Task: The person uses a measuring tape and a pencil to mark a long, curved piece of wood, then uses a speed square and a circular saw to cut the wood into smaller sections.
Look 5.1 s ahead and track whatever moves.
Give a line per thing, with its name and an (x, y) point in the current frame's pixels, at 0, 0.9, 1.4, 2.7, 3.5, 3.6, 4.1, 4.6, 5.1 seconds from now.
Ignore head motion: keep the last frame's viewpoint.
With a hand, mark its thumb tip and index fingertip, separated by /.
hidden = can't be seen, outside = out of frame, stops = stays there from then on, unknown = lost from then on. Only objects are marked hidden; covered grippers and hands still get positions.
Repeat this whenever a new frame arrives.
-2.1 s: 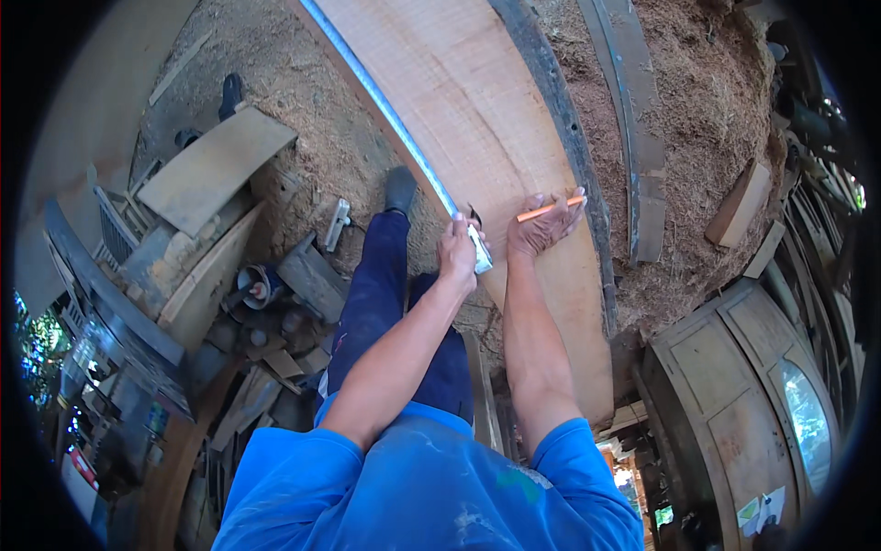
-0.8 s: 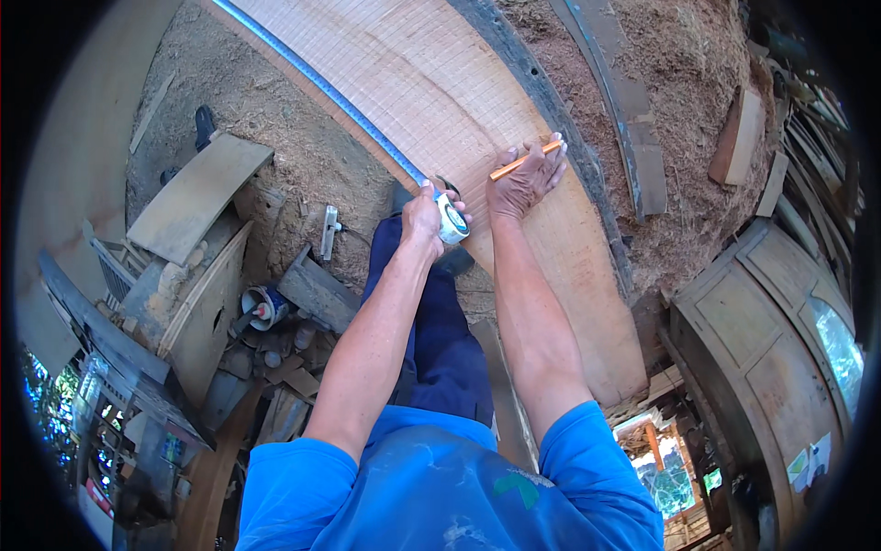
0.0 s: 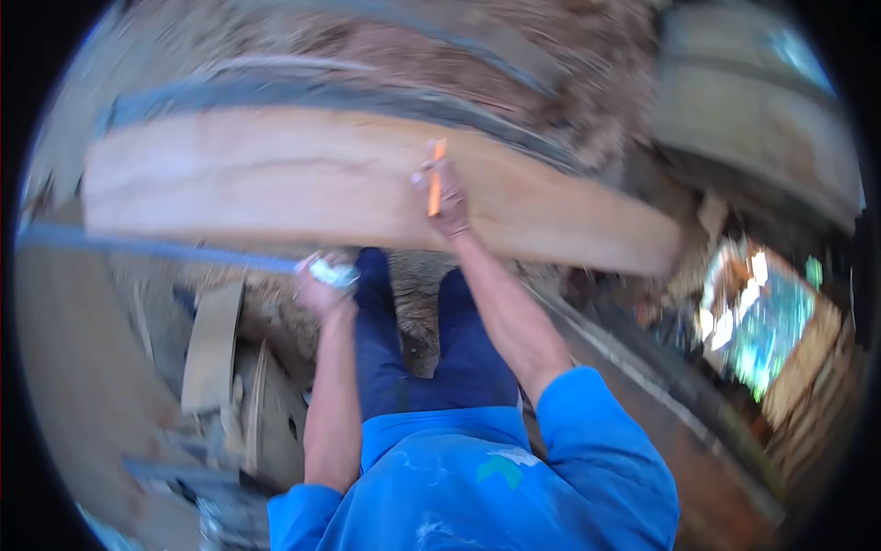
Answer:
white tape measure with blue blade: (332, 273) (557, 283) (565, 271) (568, 268) (569, 269) (569, 268) (568, 269) (563, 282) (560, 290)
orange pencil: (436, 179) (630, 287) (634, 285) (597, 269) stops
left hand: (311, 260)/(319, 254) (532, 275)/(516, 274) (561, 270)/(545, 267) (564, 269)/(551, 265) (564, 267)/(553, 265) (565, 268)/(552, 265) (567, 270)/(551, 265) (565, 282)/(549, 281) (563, 291)/(545, 291)
right hand: (415, 182)/(424, 170) (633, 275)/(632, 277) (633, 274)/(636, 274) (590, 269)/(586, 266) stops

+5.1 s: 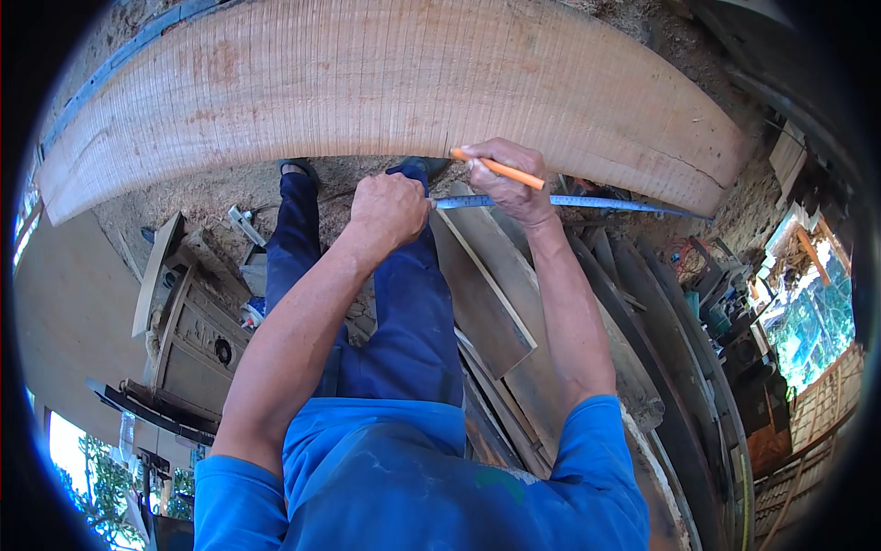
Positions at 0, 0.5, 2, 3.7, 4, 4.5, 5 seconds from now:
white tape measure with blue blade: (435, 204) (430, 240) (90, 220) (133, 185) (147, 175) (105, 210) (107, 208)
orange pencil: (500, 168) (497, 171) (480, 207) hidden hidden (126, 192) (126, 183)
left hand: (436, 205)/(405, 204) (428, 240)/(404, 238) (109, 211)/(107, 214) (116, 191)/(115, 196) (122, 185)/(118, 189) (117, 185)/(116, 188) (113, 191)/(117, 187)
right hand: (474, 164)/(470, 156) (469, 162)/(466, 154) (470, 172)/(482, 168) (523, 165)/(533, 161) (535, 165)/(546, 157) (122, 190)/(120, 184) (123, 185)/(121, 184)

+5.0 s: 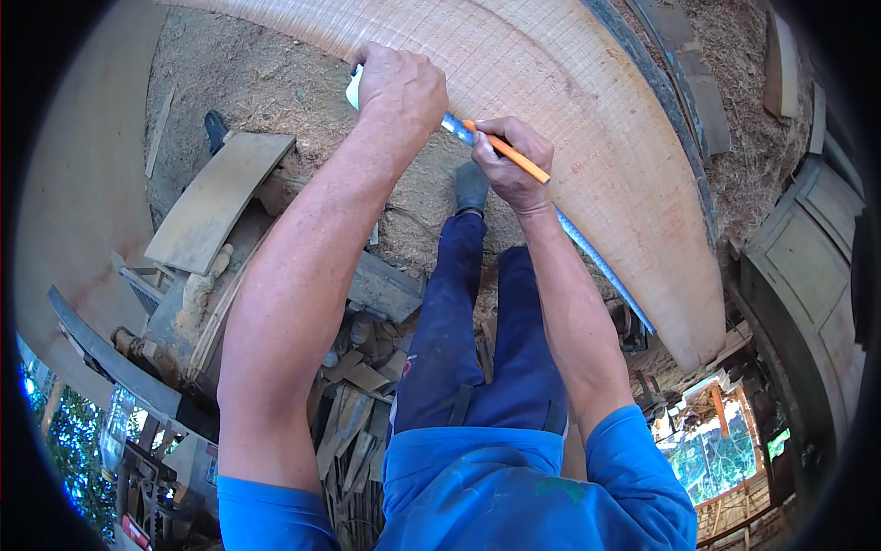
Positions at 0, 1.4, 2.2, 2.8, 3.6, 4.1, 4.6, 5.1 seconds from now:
white tape measure with blue blade: (357, 91) (351, 95) (407, 309) (429, 328) (340, 103) (488, 126) (535, 162) (527, 163)
orange pencil: (508, 152) (508, 149) (495, 164) (499, 148) (609, 110) (613, 108) stops
left hand: (418, 98)/(411, 91) (417, 99)/(406, 97) (420, 295)/(410, 299) (432, 328)/(423, 336) (303, 77)/(330, 71) (434, 87)/(467, 89) (481, 121)/(520, 130) (478, 124)/(515, 132)
right hand: (479, 133)/(482, 130) (481, 130)/(484, 127) (472, 145)/(476, 140) (473, 126)/(476, 122) (597, 91)/(612, 81) stops

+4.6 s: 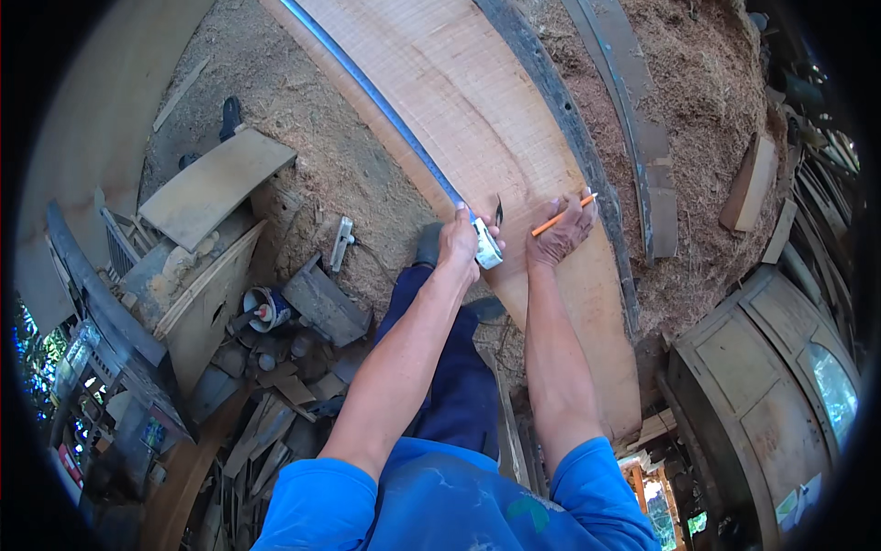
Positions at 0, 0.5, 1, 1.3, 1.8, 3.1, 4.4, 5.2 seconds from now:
white tape measure with blue blade: (486, 245) (480, 244) (472, 251) (467, 253) (407, 268) hidden hidden hidden
left hand: (454, 203)/(482, 217) (451, 204)/(478, 218) (445, 209)/(473, 224) (443, 209)/(471, 225) (384, 229)/(404, 230) (121, 306)/(93, 292) (609, 350)/(626, 339) (609, 348)/(631, 338)
right hand: (553, 202)/(569, 195) (553, 201)/(569, 194) (554, 200)/(569, 193) (552, 200)/(567, 193) (548, 198)/(567, 190) outside outside (444, 428)/(447, 420)

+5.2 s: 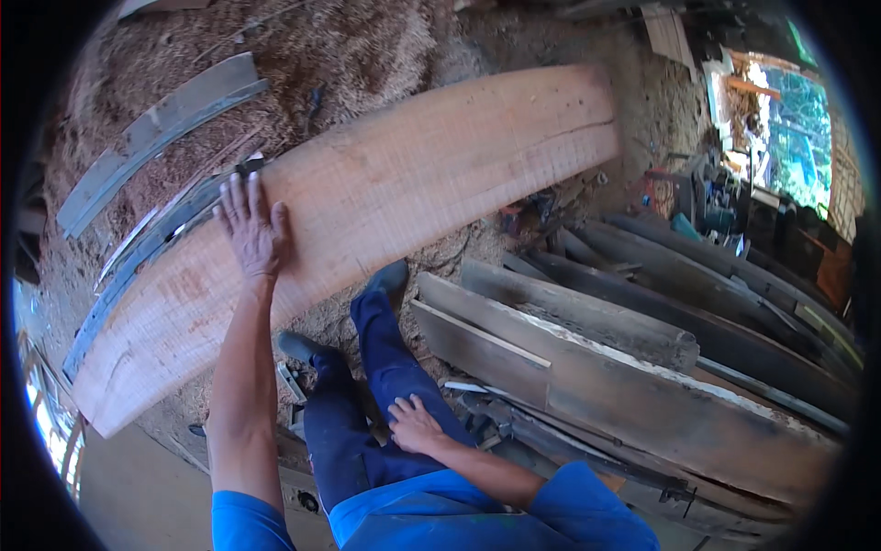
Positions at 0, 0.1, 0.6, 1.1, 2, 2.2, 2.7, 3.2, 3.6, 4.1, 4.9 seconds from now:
dark triangular square guide: hidden hidden outside outside hidden (112, 463) (301, 314) (300, 294) (286, 298) (278, 303) (299, 291)
red and grey circular saw: (530, 216) (530, 216) (530, 216) (530, 216) (530, 216) (530, 216) (530, 216) (530, 216) (530, 216) (498, 235) (428, 276)
left hand: (284, 201)/(258, 170) (274, 213)/(248, 180) (229, 519)/(211, 516) outside unknown
right hand: (391, 427)/(390, 415) (388, 428)/(387, 418) (380, 407)/(377, 398) (371, 397)/(370, 390) (337, 396)/(334, 387) (291, 404)/(285, 391) (340, 318)/(336, 311) (337, 312)/(334, 309) (434, 244)/(432, 248) (497, 199)/(502, 197) (391, 296)/(408, 261)

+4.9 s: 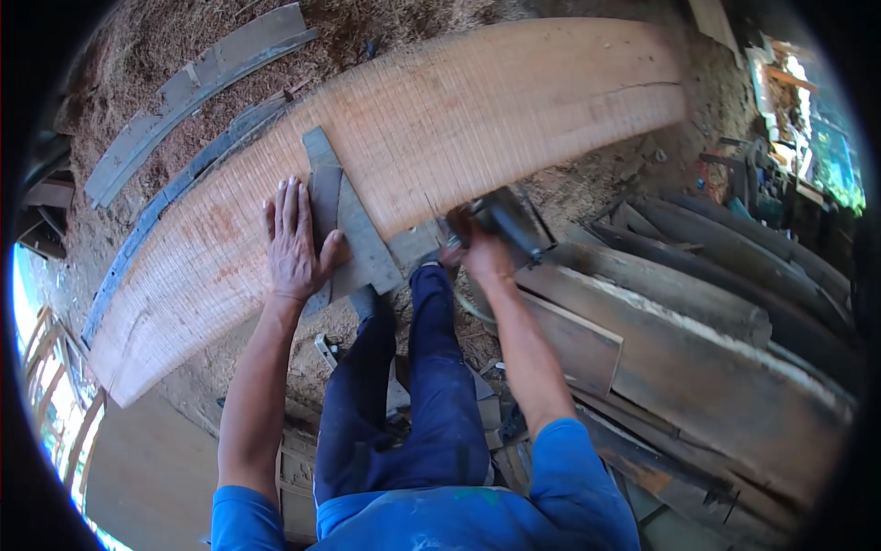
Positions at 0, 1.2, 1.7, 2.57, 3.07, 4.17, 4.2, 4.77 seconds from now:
red and grey circular saw: (496, 230) (558, 359) (586, 361) (449, 312) (440, 319) stops
left hand: (337, 233)/(300, 186) (333, 226)/(298, 176) (334, 225)/(298, 175) (334, 232)/(299, 180) (328, 233)/(295, 184) (329, 252)/(308, 210) (329, 251)/(308, 211) (323, 244)/(309, 210)
right hand: (454, 252)/(473, 214) (529, 414)/(548, 396) (566, 405)/(590, 398) (455, 370)/(471, 346) (443, 381)/(457, 352) (439, 378)/(455, 350) stops

